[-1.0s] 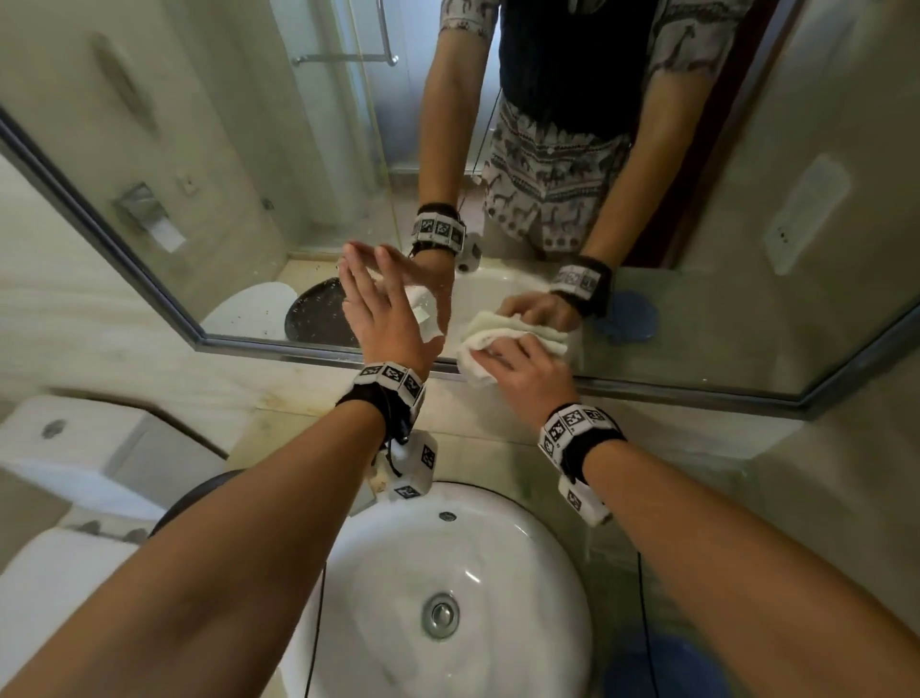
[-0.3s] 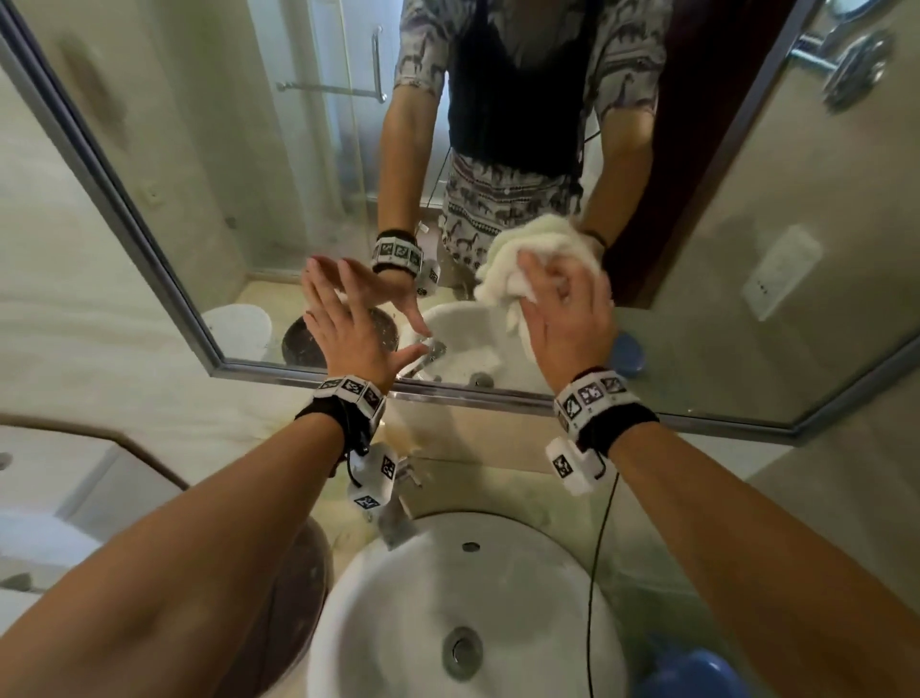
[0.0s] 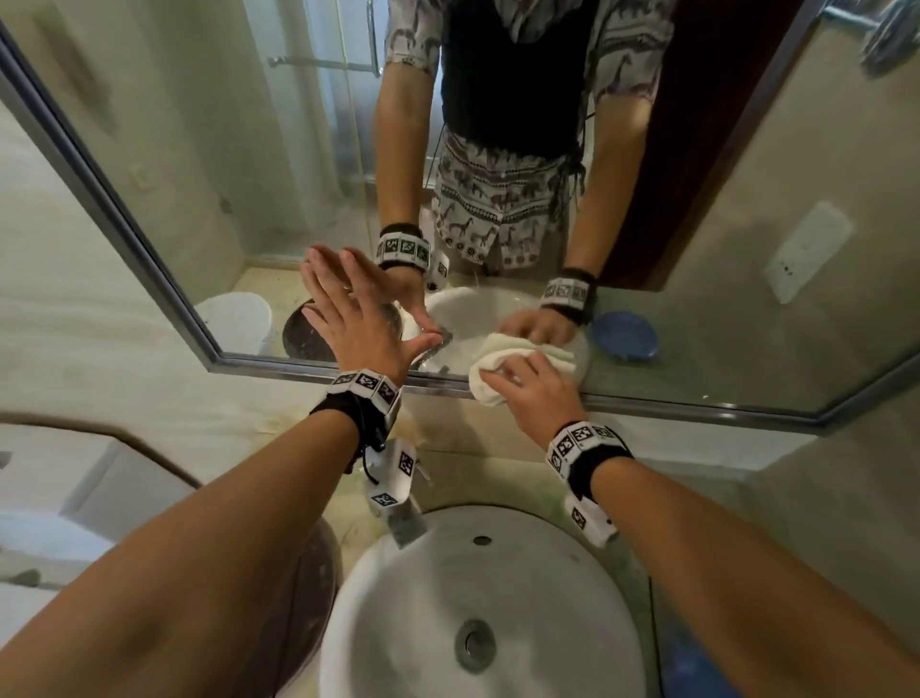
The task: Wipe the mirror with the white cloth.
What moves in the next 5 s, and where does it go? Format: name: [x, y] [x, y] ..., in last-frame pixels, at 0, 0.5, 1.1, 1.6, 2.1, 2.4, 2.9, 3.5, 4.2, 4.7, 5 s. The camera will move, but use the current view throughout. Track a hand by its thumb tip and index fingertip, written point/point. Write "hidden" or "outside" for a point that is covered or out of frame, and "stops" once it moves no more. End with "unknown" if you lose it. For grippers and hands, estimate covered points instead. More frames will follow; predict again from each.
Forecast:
white cloth: [515, 363] [524, 197] [461, 362] [446, 207] [395, 350] [363, 261] [337, 312] [255, 195] [226, 267] [207, 287] [276, 331]
left hand: [452, 329]/[344, 263] [447, 335]/[344, 257] [365, 354]/[321, 265] [326, 333]/[255, 227] [334, 338]/[263, 237] [314, 319]/[262, 236] [274, 333]/[208, 240] [190, 324]/[119, 223] [186, 328]/[120, 224] [186, 297]/[127, 226] [199, 320]/[126, 231]
right hand: [513, 391]/[486, 370] [531, 230]/[520, 177] [458, 392]/[436, 377] [443, 235]/[449, 193] [398, 383]/[378, 358] [369, 282]/[364, 248] [342, 333]/[318, 313] [273, 221]/[253, 176] [228, 295]/[212, 276] [207, 317]/[177, 291] [270, 358]/[250, 344]

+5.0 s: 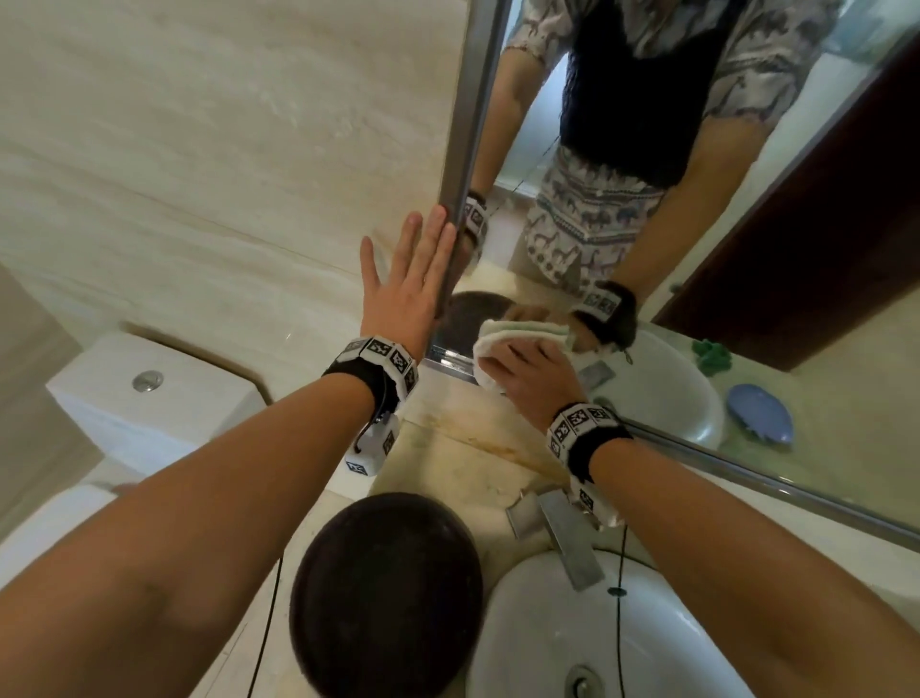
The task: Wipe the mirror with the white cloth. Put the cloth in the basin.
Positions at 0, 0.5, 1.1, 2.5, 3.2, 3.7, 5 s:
white cloth: [515, 347] [560, 358] [494, 332] outside outside outside [372, 597]
green rag: hidden hidden hidden hidden outside outside [440, 616]
left hand: [449, 318]/[440, 224] [430, 317]/[440, 232] [407, 309]/[440, 240] outside outside outside [366, 595]/[363, 553]
right hand: [502, 372]/[484, 353] [557, 392]/[529, 371] [479, 367]/[475, 362] outside outside outside [451, 626]/[453, 604]

